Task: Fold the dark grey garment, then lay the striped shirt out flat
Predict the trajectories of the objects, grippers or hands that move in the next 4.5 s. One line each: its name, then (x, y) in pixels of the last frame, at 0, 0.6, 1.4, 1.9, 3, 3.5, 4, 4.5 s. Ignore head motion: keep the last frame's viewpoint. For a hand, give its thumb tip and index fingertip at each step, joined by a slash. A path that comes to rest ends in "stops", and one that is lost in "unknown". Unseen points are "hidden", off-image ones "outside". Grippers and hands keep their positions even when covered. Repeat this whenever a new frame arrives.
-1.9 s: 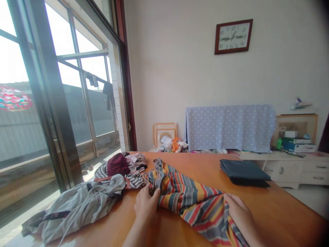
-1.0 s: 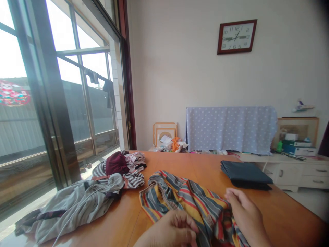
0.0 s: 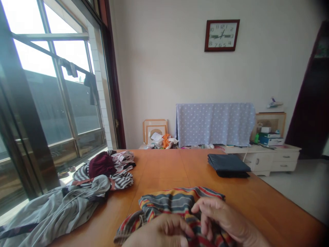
multicolor striped shirt: (177, 209) (177, 218) outside outside outside (180, 233) (173, 201) (173, 217)
left hand: (188, 243)/(194, 242) (156, 204)/(158, 200) (157, 237)/(155, 240) (157, 233)/(156, 230) (150, 203)/(150, 204) (152, 184)/(151, 181) (167, 222)/(167, 216) outside
right hand: (201, 202)/(194, 211) (202, 199)/(201, 199) outside/(221, 237) unknown

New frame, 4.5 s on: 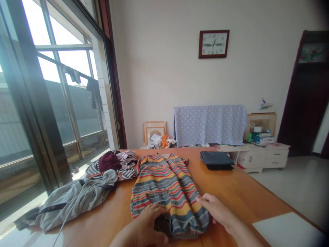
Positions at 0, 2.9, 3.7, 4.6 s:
multicolor striped shirt: (168, 193) (172, 202) (169, 202) (170, 209)
left hand: (165, 245)/(170, 216) (133, 207)/(124, 212) (123, 208)/(119, 211) (117, 225)/(120, 226)
right hand: (200, 196)/(200, 203) (210, 205)/(220, 212) (213, 202)/(219, 208) (225, 224)/(220, 225)

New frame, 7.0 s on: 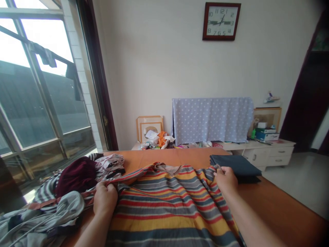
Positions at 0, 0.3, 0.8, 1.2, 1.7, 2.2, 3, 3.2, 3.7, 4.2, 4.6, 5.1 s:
left hand: (111, 184)/(110, 183) (118, 179)/(114, 175) (130, 182)/(132, 180) (130, 186)/(131, 185) (129, 182)/(128, 181) (127, 181)/(126, 179) (128, 182)/(124, 172) (129, 184)/(125, 173) (127, 181)/(125, 180) (131, 184)/(131, 183) (130, 186)/(129, 175) (131, 185)/(129, 177)
right hand: (217, 170)/(218, 168) (204, 168)/(203, 164) (178, 166)/(181, 167) (175, 178)/(173, 177) (171, 174)/(173, 175) (166, 172)/(170, 173) unknown

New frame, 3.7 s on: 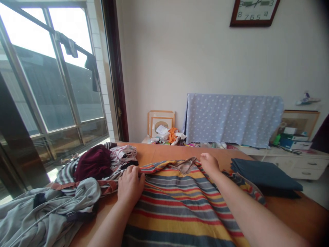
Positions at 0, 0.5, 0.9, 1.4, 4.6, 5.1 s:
multicolor striped shirt: (180, 209) (180, 208) (180, 208) (181, 207) outside outside
left hand: (143, 174)/(140, 172) (146, 178)/(146, 177) (145, 179)/(144, 167) (146, 179)/(144, 169) unknown
right hand: (201, 158)/(200, 155) (181, 163)/(180, 162) (173, 163)/(173, 161) (173, 158)/(174, 150) outside outside

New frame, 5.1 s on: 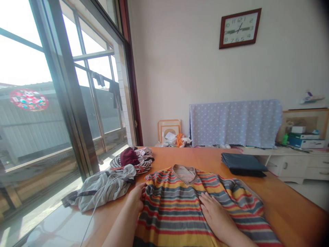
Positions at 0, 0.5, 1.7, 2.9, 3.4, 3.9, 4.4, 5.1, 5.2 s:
multicolor striped shirt: (188, 213) (188, 208) (185, 209) (203, 188) (205, 184) (205, 183) (193, 186) (190, 182) (190, 181)
left hand: (147, 183)/(149, 185) (156, 184)/(150, 184) (157, 184)/(154, 177) (174, 183)/(169, 177) (175, 183)/(170, 177) (175, 183)/(170, 177) (174, 172)/(170, 172) (175, 162)/(174, 164) (174, 161)/(174, 164)
right hand: (203, 207)/(198, 197) (203, 207)/(198, 197) (203, 206)/(199, 198) (238, 178)/(240, 176) (251, 177)/(252, 180) (254, 179)/(258, 178) (209, 169)/(207, 171) (194, 165)/(194, 167) (196, 163)/(195, 165)

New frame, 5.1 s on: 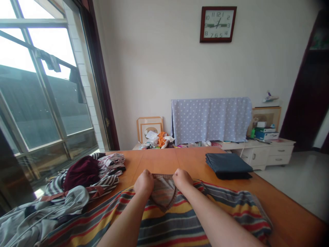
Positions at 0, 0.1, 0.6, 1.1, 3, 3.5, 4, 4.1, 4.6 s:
multicolor striped shirt: (167, 223) (167, 222) (168, 226) outside hidden hidden hidden hidden hidden
left hand: (151, 174)/(151, 177) (150, 173)/(150, 176) (153, 176)/(152, 175) (149, 210)/(140, 197) unknown
right hand: (176, 176)/(176, 178) (178, 173)/(178, 175) (182, 171)/(181, 175) (200, 202)/(203, 187) outside/(246, 236) outside/(247, 237) outside/(245, 235) stops

